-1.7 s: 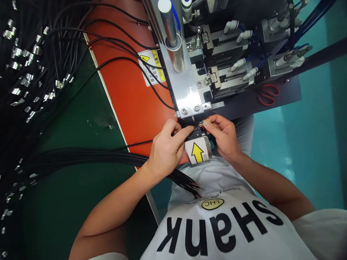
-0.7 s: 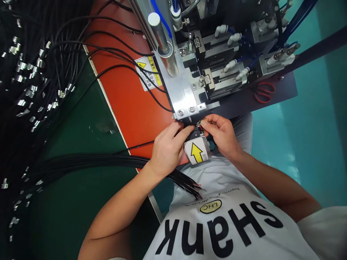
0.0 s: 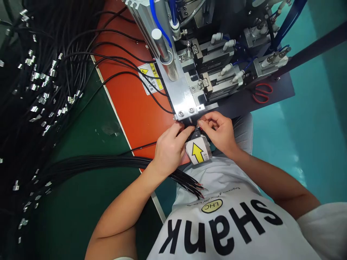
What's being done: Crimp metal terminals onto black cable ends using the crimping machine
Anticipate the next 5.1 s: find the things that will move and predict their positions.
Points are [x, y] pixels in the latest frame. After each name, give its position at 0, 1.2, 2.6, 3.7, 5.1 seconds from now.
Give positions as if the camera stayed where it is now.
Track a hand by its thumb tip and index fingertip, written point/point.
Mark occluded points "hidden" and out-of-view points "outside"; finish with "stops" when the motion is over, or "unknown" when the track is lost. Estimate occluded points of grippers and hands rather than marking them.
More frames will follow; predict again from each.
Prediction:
black cable: [138, 148] [140, 147] [131, 154] [125, 154] [104, 89]
left hand: [184, 135]/[194, 128] [185, 135]/[195, 128] [172, 145]/[177, 133] [169, 149]/[170, 130] [86, 118]/[87, 120]
right hand: [200, 122]/[201, 123] [204, 125]/[203, 127] [200, 122]/[203, 126] [220, 122]/[211, 127] [237, 137]/[231, 134]

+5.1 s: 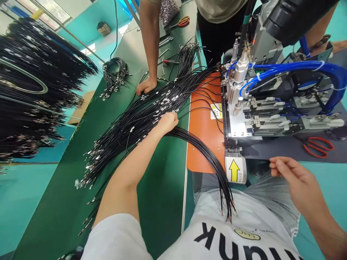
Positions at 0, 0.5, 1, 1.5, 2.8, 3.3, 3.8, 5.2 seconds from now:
black cable: hidden hidden hidden hidden [192, 140] [196, 132] [203, 136] [202, 141]
left hand: [177, 121]/[176, 123] [178, 138]/[184, 135] [171, 131]/[179, 130] [177, 128]/[180, 127] [212, 164]/[216, 161] [220, 161]/[222, 155] [237, 158]/[241, 156] [240, 152]/[240, 152]
right hand: [275, 164]/[270, 162] [218, 176]/[207, 158] [178, 187]/[184, 163] [179, 173]/[185, 170] [226, 178]/[224, 182] [237, 160]/[235, 162] [250, 156]/[247, 157] [240, 155]/[240, 157]

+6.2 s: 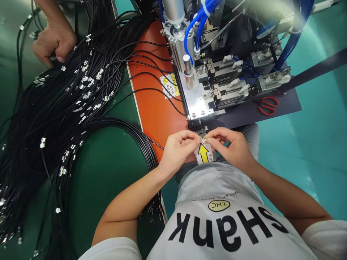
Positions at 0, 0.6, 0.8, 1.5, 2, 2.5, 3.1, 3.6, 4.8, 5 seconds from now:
black cable: [152, 141] [154, 141] [154, 142] [154, 140] [154, 140] [154, 140] [143, 115] stops
left hand: [202, 140]/[201, 141] [205, 142]/[201, 143] [206, 142]/[201, 143] [203, 140]/[200, 141] [203, 139]/[200, 142] [205, 146]/[203, 145] [192, 134]/[196, 131] [191, 134]/[200, 129] [194, 134]/[200, 128] [194, 134]/[201, 128]
right hand: [207, 141]/[205, 140] [204, 141]/[205, 142] [203, 142]/[205, 142] [203, 141]/[204, 141] [206, 141]/[205, 141] [207, 140]/[208, 144] [209, 126]/[211, 130] [208, 125]/[210, 128] stops

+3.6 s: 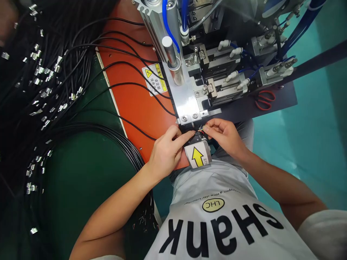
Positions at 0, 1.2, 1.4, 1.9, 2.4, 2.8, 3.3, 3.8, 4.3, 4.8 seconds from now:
right hand: [202, 128]/[205, 131] [205, 128]/[205, 129] [204, 127]/[205, 129] [203, 126]/[205, 128] [204, 128]/[203, 131] [203, 126]/[205, 131] [206, 131]/[206, 132] [205, 130]/[206, 132] [210, 133]/[204, 126] [201, 126]/[205, 130]

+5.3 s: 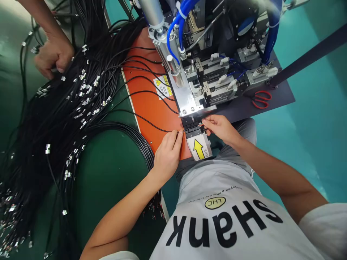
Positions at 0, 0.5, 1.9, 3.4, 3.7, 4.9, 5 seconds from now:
bundle of black cables: [106, 126] [106, 126] [115, 130] [105, 127] stops
black cable: [136, 115] [125, 99] [128, 91] stops
left hand: [177, 146]/[184, 131] [173, 130]/[176, 116] [122, 139]/[123, 135] [192, 147]/[197, 145] [190, 148]/[196, 144] [198, 143]/[198, 138] [198, 143]/[198, 140]
right hand: [201, 120]/[204, 126] [216, 128]/[215, 129] [219, 140]/[220, 143] [211, 143]/[211, 135] [201, 144]/[198, 141] [197, 143]/[200, 145] [197, 144]/[200, 145]

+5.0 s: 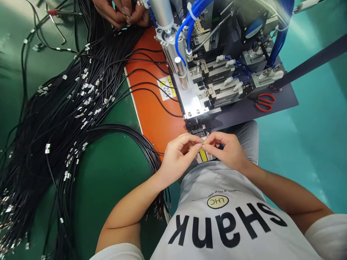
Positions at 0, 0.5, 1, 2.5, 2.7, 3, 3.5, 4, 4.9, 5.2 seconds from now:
black cable: [158, 153] [158, 153] [159, 153] [157, 139] [157, 138] [157, 138] [157, 137] [158, 136] stops
left hand: [204, 147]/[203, 144] [205, 146]/[202, 144] [203, 143]/[200, 145] [190, 134]/[197, 130] [189, 134]/[198, 129] [189, 134]/[198, 129] [190, 134]/[198, 129] stops
right hand: [202, 147]/[205, 149] [200, 147]/[204, 150] [202, 147]/[201, 145] [205, 125]/[207, 127] [205, 124]/[207, 127] [204, 124]/[207, 127] [204, 124]/[207, 126] [203, 125]/[208, 126] [204, 123]/[207, 126] [205, 122]/[209, 126]

